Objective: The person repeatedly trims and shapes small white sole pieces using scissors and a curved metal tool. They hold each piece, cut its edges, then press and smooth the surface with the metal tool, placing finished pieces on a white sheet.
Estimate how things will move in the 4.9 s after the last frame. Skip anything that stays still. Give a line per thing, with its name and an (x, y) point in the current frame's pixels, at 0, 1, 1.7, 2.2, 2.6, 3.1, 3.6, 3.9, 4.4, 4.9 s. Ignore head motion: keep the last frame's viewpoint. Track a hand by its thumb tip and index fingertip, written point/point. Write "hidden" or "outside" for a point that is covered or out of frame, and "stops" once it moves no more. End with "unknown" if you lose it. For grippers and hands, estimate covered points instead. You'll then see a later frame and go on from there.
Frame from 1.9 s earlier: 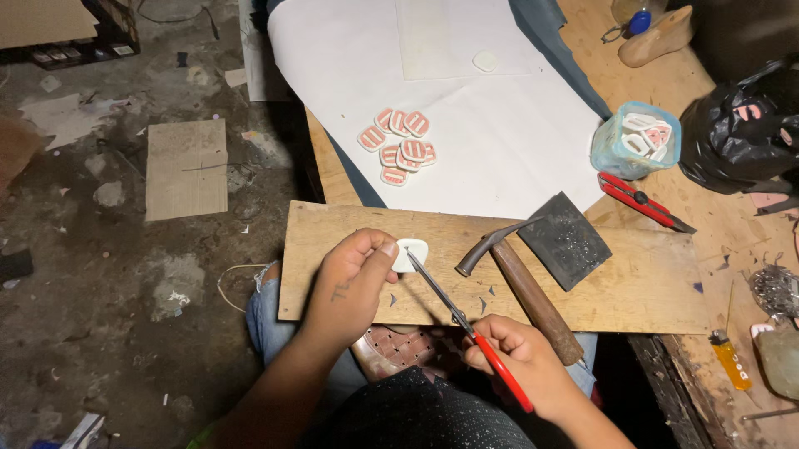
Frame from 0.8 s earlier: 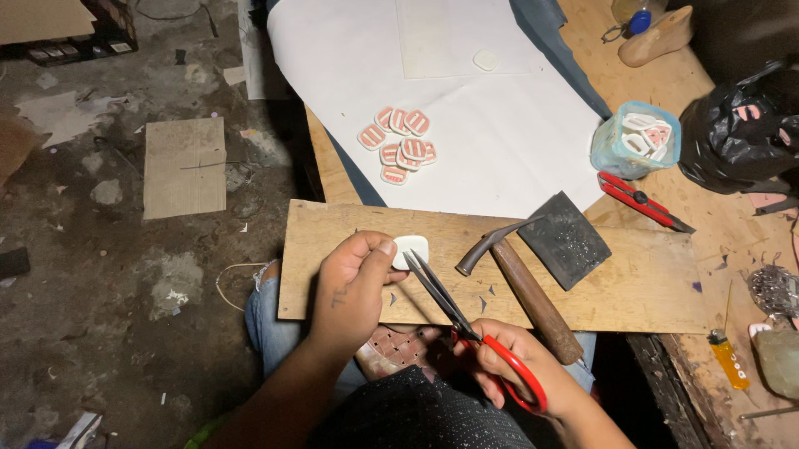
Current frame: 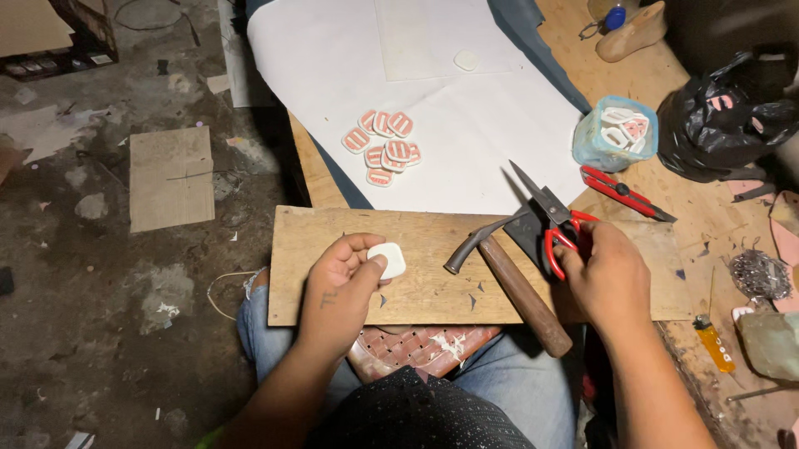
cobbler's hammer with wooden handle: (508, 272) (509, 312) (495, 339) (504, 344) (520, 320) (511, 313) (486, 354) (501, 353) (508, 344) (489, 260)
small white and pink buckle piece: (387, 261) (419, 269) (434, 291) (440, 313) (432, 280) (446, 306) (436, 281) (442, 305) (432, 283) (419, 266)
left hand: (380, 260)/(384, 242) (405, 274)/(405, 262) (417, 296)/(422, 286) (423, 313)/(430, 306) (423, 297)/(425, 283) (430, 311)/(435, 303) (424, 301)/(426, 290) (423, 307)/(430, 303) (418, 297)/(422, 289) (409, 291)/(411, 278)
right hand: (562, 250)/(586, 230) (479, 328)/(476, 304) (448, 339)/(458, 309) (449, 345)/(474, 327) (470, 315)/(492, 304) (464, 316)/(481, 309) (446, 353)/(461, 341) (446, 347)/(471, 340) (459, 340)/(489, 332) (472, 282)/(475, 252)

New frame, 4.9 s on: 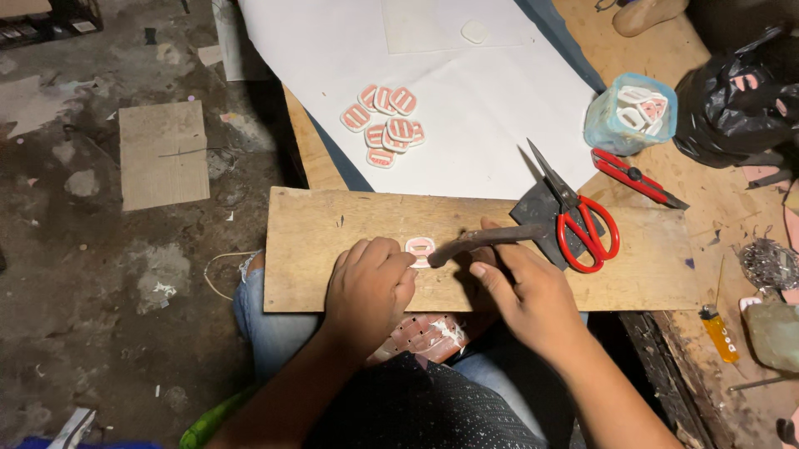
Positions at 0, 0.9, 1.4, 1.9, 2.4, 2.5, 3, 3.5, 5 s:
cobbler's hammer with wooden handle: (493, 247) (481, 271) (470, 261) (509, 251) (489, 325) (485, 330) (487, 326) (479, 331) (479, 274)
small white and pink buckle piece: (421, 252) (420, 249) (417, 250) (423, 243) (421, 250) (421, 251) (433, 274) (425, 260) (420, 263)
left hand: (410, 277)/(412, 264) (408, 271)/(414, 265) (410, 271)/(413, 263) (420, 266)/(415, 248) (407, 257)/(413, 244) (407, 258)/(412, 247) (418, 277)/(428, 268) (406, 264)/(415, 257) (408, 294)/(417, 267)
right hand: (476, 269)/(479, 238) (454, 285)/(454, 247) (445, 269)/(445, 230) (505, 275)/(502, 232) (460, 320)/(469, 275) (458, 331)/(459, 280) (455, 323)/(452, 278) (456, 333)/(449, 282) (463, 289)/(457, 248)

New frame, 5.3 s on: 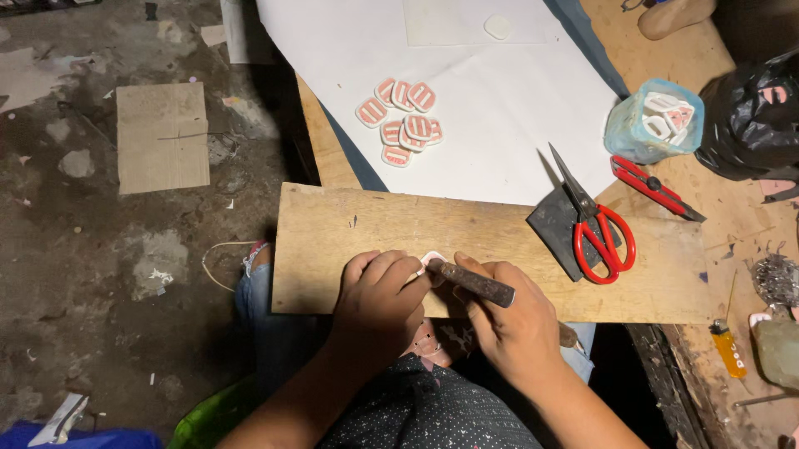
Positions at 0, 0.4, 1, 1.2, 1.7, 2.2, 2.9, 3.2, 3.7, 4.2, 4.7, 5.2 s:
cobbler's hammer with wooden handle: (481, 287) (473, 293) (479, 279) (477, 280) (512, 258) (522, 317) (510, 315) (480, 358) (492, 354) (505, 344) (481, 355) (507, 308)
small white and pink buckle piece: (432, 263) (429, 258) (426, 262) (428, 261) (430, 265) (420, 266) (433, 299) (434, 301) (448, 294) (447, 293) (445, 304) (436, 262)
left hand: (418, 299)/(426, 278) (420, 297)/(423, 293) (421, 303)/(427, 281) (421, 301)/(426, 286) (433, 301)/(428, 282) (409, 259)/(415, 238) (422, 307)/(435, 296) (430, 309)/(439, 303) (450, 288)/(453, 283) (429, 288)/(439, 286) (429, 301)/(440, 297) (416, 269)/(420, 263)
right hand: (462, 298)/(460, 258) (454, 294)/(443, 254) (455, 291)/(450, 261) (451, 294)/(445, 257) (495, 264)/(496, 246) (501, 323)/(490, 308) (474, 322)/(479, 317) (456, 348)/(460, 328) (469, 355)/(478, 336) (465, 345)/(475, 338) (461, 348)/(464, 329) (498, 326)/(506, 305)

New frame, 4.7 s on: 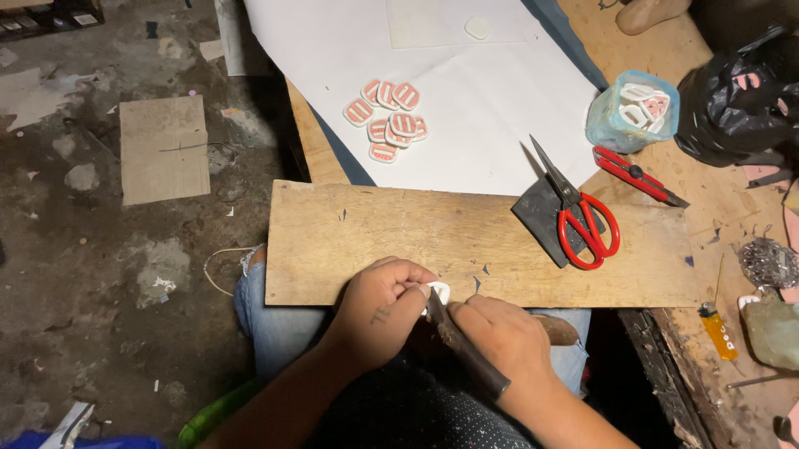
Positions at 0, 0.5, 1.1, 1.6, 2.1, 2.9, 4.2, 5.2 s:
cobbler's hammer with wooden handle: (472, 342) (496, 295) (469, 280) (475, 272) (474, 279) (506, 267) (513, 263) (513, 263)
small white and pink buckle piece: (436, 294) (425, 253) (415, 266) (416, 267) (416, 266) (414, 251) (666, 125) hidden
left hand: (420, 292)/(431, 288) (406, 261)/(410, 254) (404, 283)/(404, 279) (403, 283)/(405, 276) (402, 283)/(407, 278) (395, 254)/(399, 249) (412, 216)/(399, 216) (415, 214)/(405, 202)
right hand: (452, 336)/(455, 317) (486, 313)/(494, 292) (448, 294)/(439, 262) (452, 288)/(450, 264) (462, 299)/(450, 268) (464, 262)/(465, 227) (672, 115)/(672, 118) (430, 148)/(427, 136)

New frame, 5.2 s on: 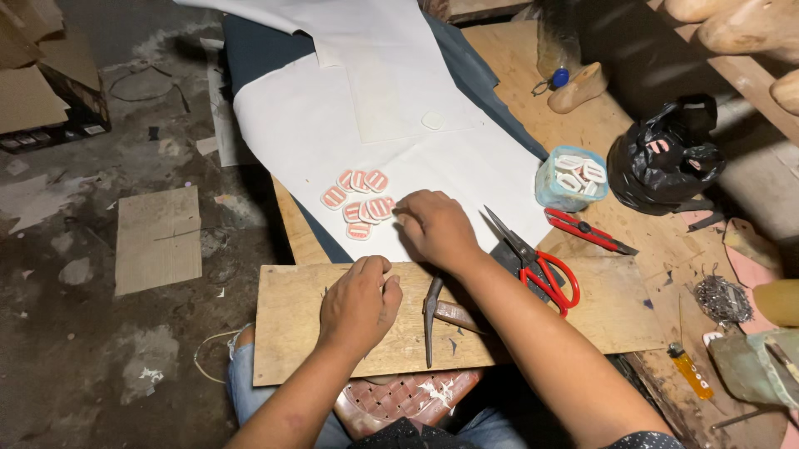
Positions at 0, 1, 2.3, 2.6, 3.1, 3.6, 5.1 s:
red-handled scissors: (529, 257) (527, 256) (437, 368) stops
small white and pink buckle piece: (378, 208) (400, 305) (389, 292) (388, 293) (388, 291) (390, 300) (384, 300)
left hand: (394, 281)/(384, 270) (399, 311)/(400, 291) (382, 298)/(377, 285) (382, 300)/(377, 287) (380, 298)/(375, 285) (377, 294)/(384, 282) (382, 303)/(384, 282)
right hand: (403, 219)/(399, 209) (535, 285)/(550, 260) (442, 397)/(433, 387) (441, 397)/(433, 393) (439, 395)/(430, 393) (459, 391)/(431, 391) (440, 403)/(448, 377)

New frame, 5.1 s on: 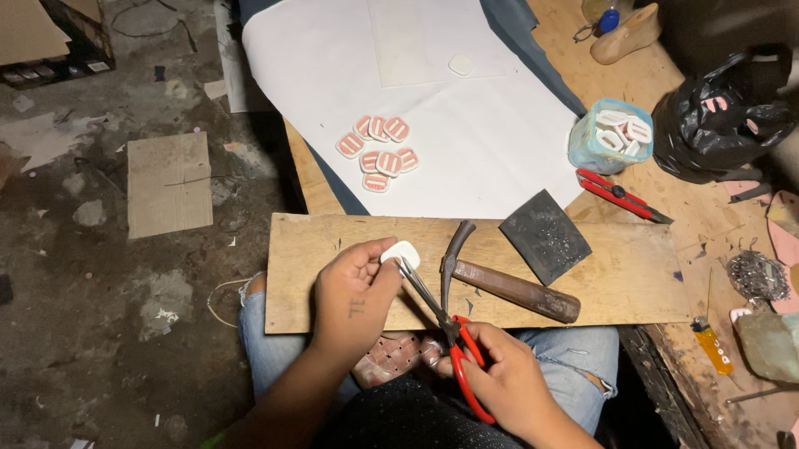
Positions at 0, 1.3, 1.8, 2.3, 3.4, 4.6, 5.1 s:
left hand: (396, 261)/(399, 239) (396, 261)/(396, 251) (390, 262)/(396, 256) (382, 250)/(387, 231) (390, 258)/(400, 262) (385, 252)/(394, 254) (386, 255)/(397, 262)
right hand: (449, 362)/(458, 338) (458, 360)/(456, 328) (466, 352)/(460, 327) (463, 369)/(466, 342) (467, 355)/(443, 359) (463, 363)/(448, 358) (470, 357)/(449, 363)

